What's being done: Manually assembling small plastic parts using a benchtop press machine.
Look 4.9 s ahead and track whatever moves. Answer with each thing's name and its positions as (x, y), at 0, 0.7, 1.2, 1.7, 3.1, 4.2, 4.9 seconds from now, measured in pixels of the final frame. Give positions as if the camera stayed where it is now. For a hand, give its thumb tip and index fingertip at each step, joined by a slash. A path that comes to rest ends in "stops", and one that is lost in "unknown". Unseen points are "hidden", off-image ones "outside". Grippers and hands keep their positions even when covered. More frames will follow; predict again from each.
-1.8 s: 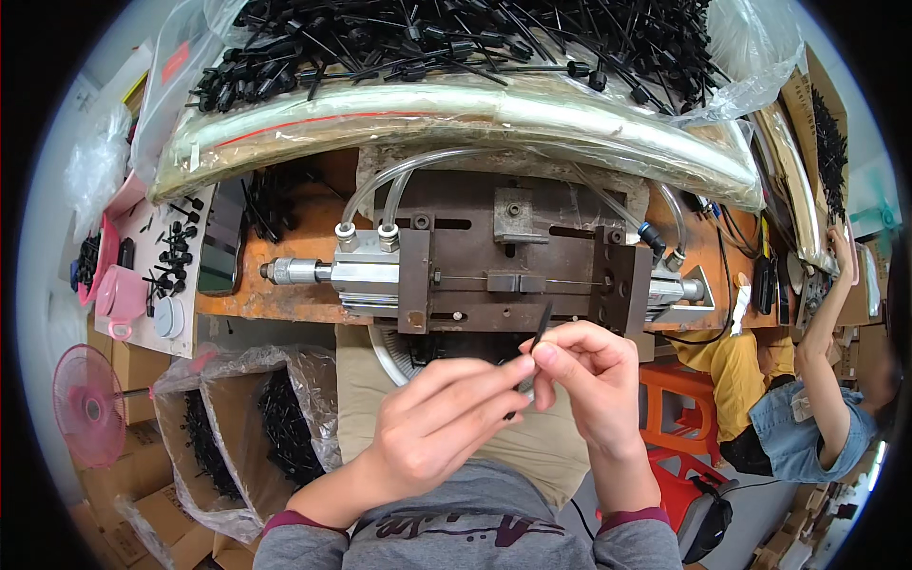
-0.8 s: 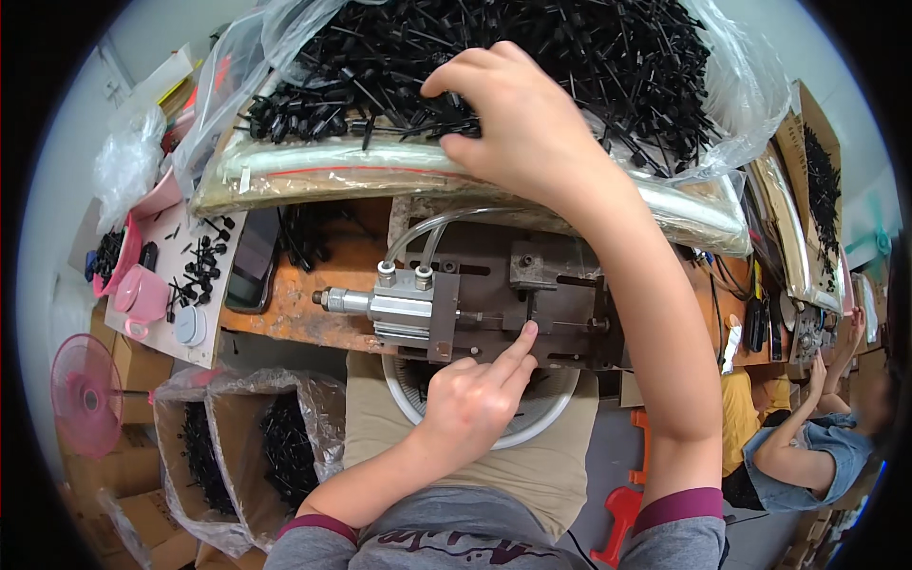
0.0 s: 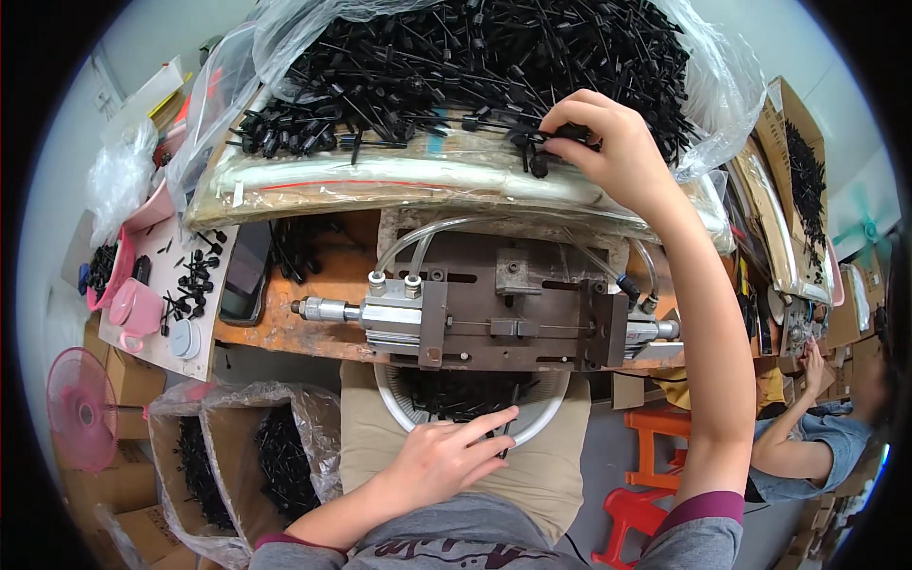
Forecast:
bunch of black plastic stems: (573, 137) (637, 154) (566, 373) (624, 357) (554, 403) (574, 383) (605, 385)
black plastic stem with cap: hidden hidden (530, 387) (510, 367) hidden hidden hidden
black plastic stem with cap: hidden hidden hidden hidden (531, 370) (513, 340) hidden
left hand: (499, 465)/(503, 444) (524, 442)/(523, 385) (496, 391)/(483, 331) (502, 428)/(507, 393) (527, 422)/(542, 396) (534, 452)/(550, 428) (502, 393)/(510, 374)
right hand: (553, 145)/(551, 127) (640, 138)/(624, 127) (568, 387)/(558, 363) (625, 368)/(624, 345) (551, 409)/(551, 379) (575, 405)/(583, 375) (595, 411)/(606, 382)

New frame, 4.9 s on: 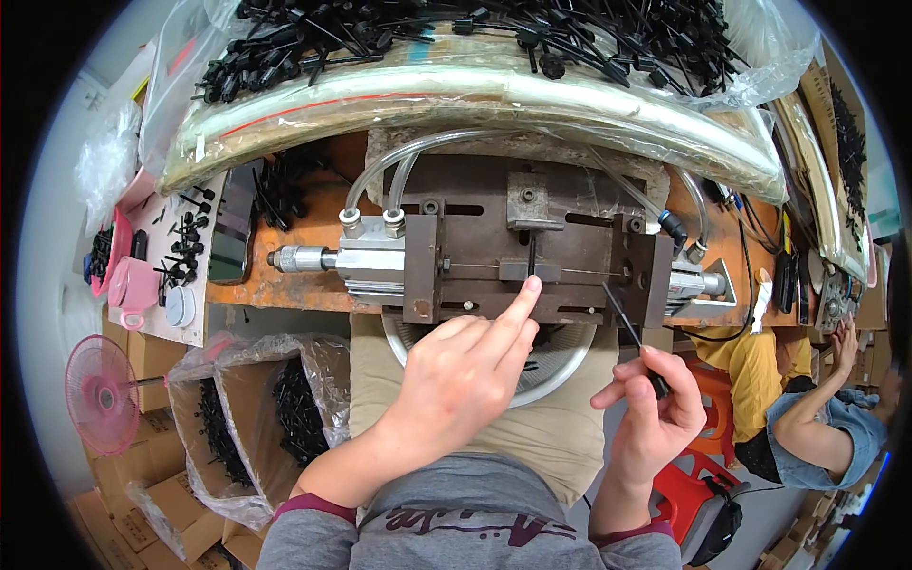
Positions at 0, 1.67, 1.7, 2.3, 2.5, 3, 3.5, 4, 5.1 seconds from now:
bunch of black plastic stems: (638, 349) (531, 266) (532, 265) hidden hidden hidden hidden hidden hidden
bunch of black plastic stems: hidden hidden hidden hidden hidden (567, 41) (611, 21) (715, 4) (645, 329)
left hand: (515, 350)/(524, 328) (491, 434)/(495, 418) (492, 434)/(496, 417) (496, 453)/(525, 388) (500, 458)/(531, 384) (499, 460)/(534, 399) (503, 467)/(531, 404) (511, 443)/(527, 385) (510, 356)/(520, 332)
right hand: (624, 381)/(640, 347) (531, 348)/(527, 312) (531, 351)/(527, 315) (594, 97)/(603, 51) (575, 53)/(557, 1) (571, 69)/(574, 50) (608, 44)/(615, 24) outside (651, 328)/(667, 318)

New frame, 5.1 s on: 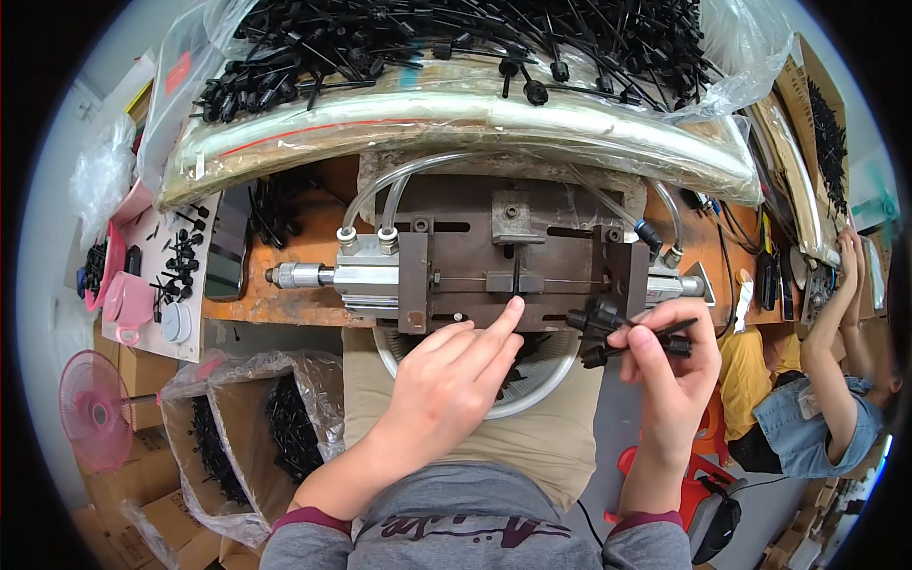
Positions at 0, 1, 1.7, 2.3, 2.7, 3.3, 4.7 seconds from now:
bunch of black plastic stems: (627, 332) (618, 359) (608, 373) (604, 362) (608, 365) (608, 374) (588, 393)
black plastic stem with cap: hidden (538, 361) (518, 279) hidden hidden hidden hidden
black plastic stem with cap: hidden hidden hidden (569, 383) (555, 400) (548, 404) (482, 397)
left hand: (501, 364)/(509, 340) (517, 428)/(534, 397) (513, 356)/(517, 331) (525, 435)/(549, 415) (518, 454)/(540, 428) (517, 457)/(534, 430) (507, 430)/(518, 340)
right hand: (632, 330)/(647, 321) (618, 360)/(618, 320) (604, 362)/(612, 354) (577, 364)/(569, 354) (582, 357)/(568, 358) (577, 366)/(564, 359) (631, 357)/(600, 366)

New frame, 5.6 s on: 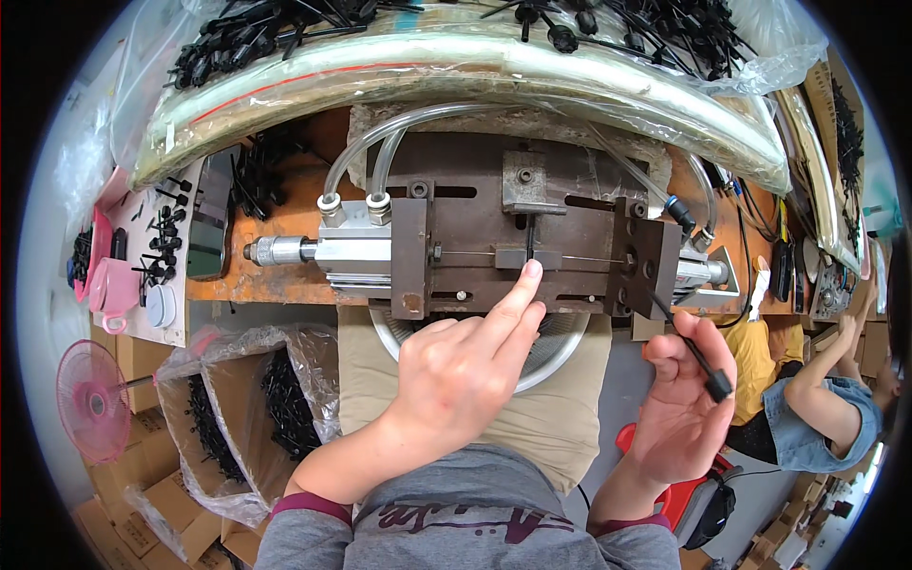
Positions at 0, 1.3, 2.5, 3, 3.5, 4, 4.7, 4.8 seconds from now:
bunch of black plastic stems: (693, 351) (533, 262) hidden hidden hidden hidden hidden hidden
black plastic stem with cap: hidden (479, 365) hidden (174, 254) hidden hidden hidden hidden
left hand: (519, 339)/(529, 309) (464, 385)/(498, 399) (172, 348)/(158, 338) (176, 261)/(168, 255) (625, 518)/(702, 526) (656, 556)/(689, 551) (613, 553)/(637, 557) (616, 551)/(641, 555)
right hand: (734, 407)/(693, 326) (525, 344)/(533, 315) (207, 39)/(225, 22) (458, 403)/(451, 383) (309, 567)/(254, 511) (359, 525)/(327, 450) (472, 485)/(483, 419) (467, 481)/(478, 413)

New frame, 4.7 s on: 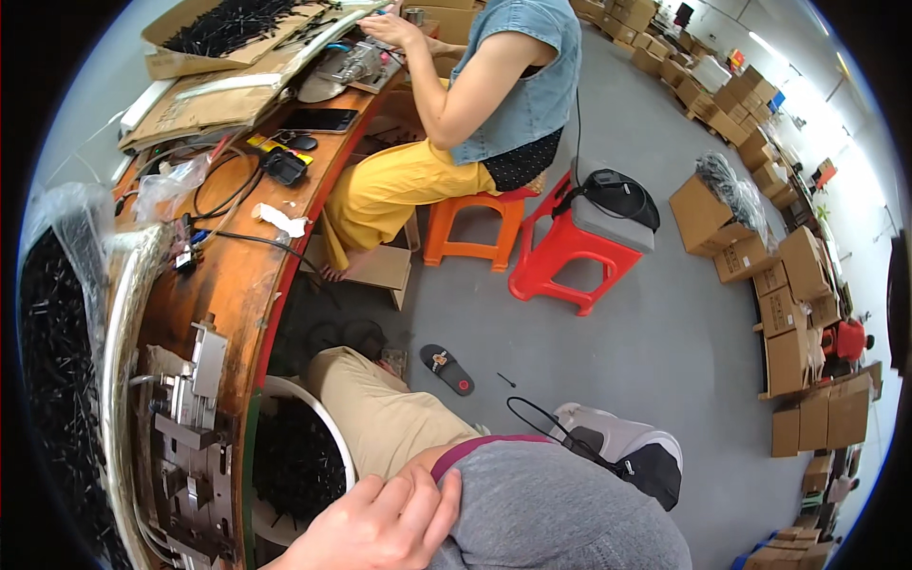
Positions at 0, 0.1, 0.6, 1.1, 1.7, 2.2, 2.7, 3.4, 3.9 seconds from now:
bunch of black plastic stems: hidden hidden hidden hidden hidden hidden hidden (98, 468) (103, 441)
left hand: (420, 504)/(449, 473) (410, 505)/(441, 473) (409, 548)/(436, 504) (414, 546)/(430, 497) (500, 500)/(490, 490) (437, 389)/(429, 382) (411, 390)/(403, 386) outside (293, 548)/(275, 539)
right hand: outside/(277, 549) outside/(273, 550) outside outside outside outside outside (201, 493)/(206, 497) (96, 420)/(88, 440)

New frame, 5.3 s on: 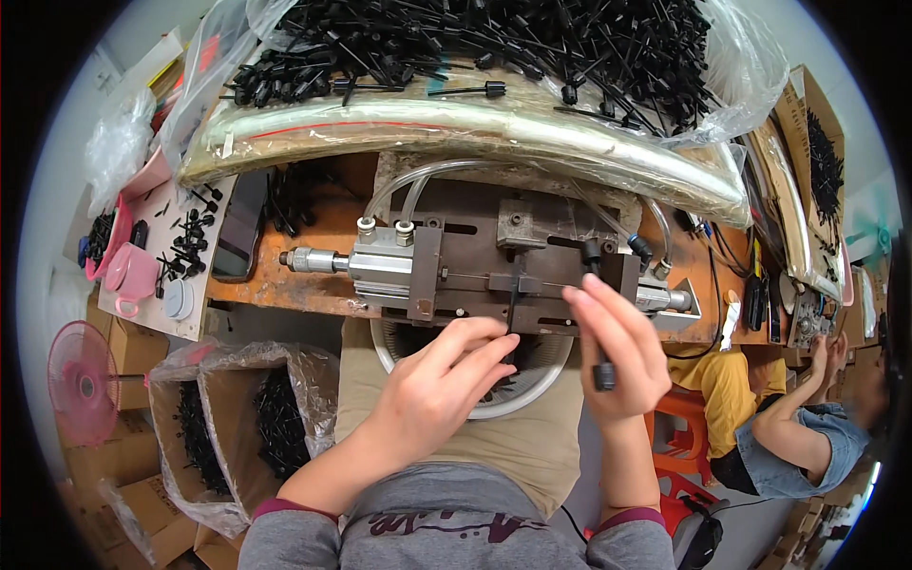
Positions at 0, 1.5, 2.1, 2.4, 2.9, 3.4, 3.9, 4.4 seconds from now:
bunch of black plastic stems: (597, 313) (622, 324) hidden hidden hidden hidden hidden hidden
black plastic stem with cap: hidden (524, 314) (515, 279) (515, 294) hidden hidden hidden hidden
black plastic stem with cap: hidden hidden (603, 361) (577, 379) (556, 380) (475, 385) (387, 351) (306, 309)
left hand: (503, 371)/(508, 339) (511, 389)/(527, 359) (506, 355)/(512, 330) (517, 396)/(533, 365) (520, 443)/(536, 416) (464, 439)/(468, 414) (398, 405)/(388, 377) (334, 356)/(302, 323)
right hand: (580, 311)/(583, 289) (572, 345)/(587, 333) (612, 366)/(626, 331) (588, 367)/(598, 317) (572, 362)/(562, 326) (556, 276)/(529, 267) (268, 84)/(281, 83) (366, 30)/(365, 22)

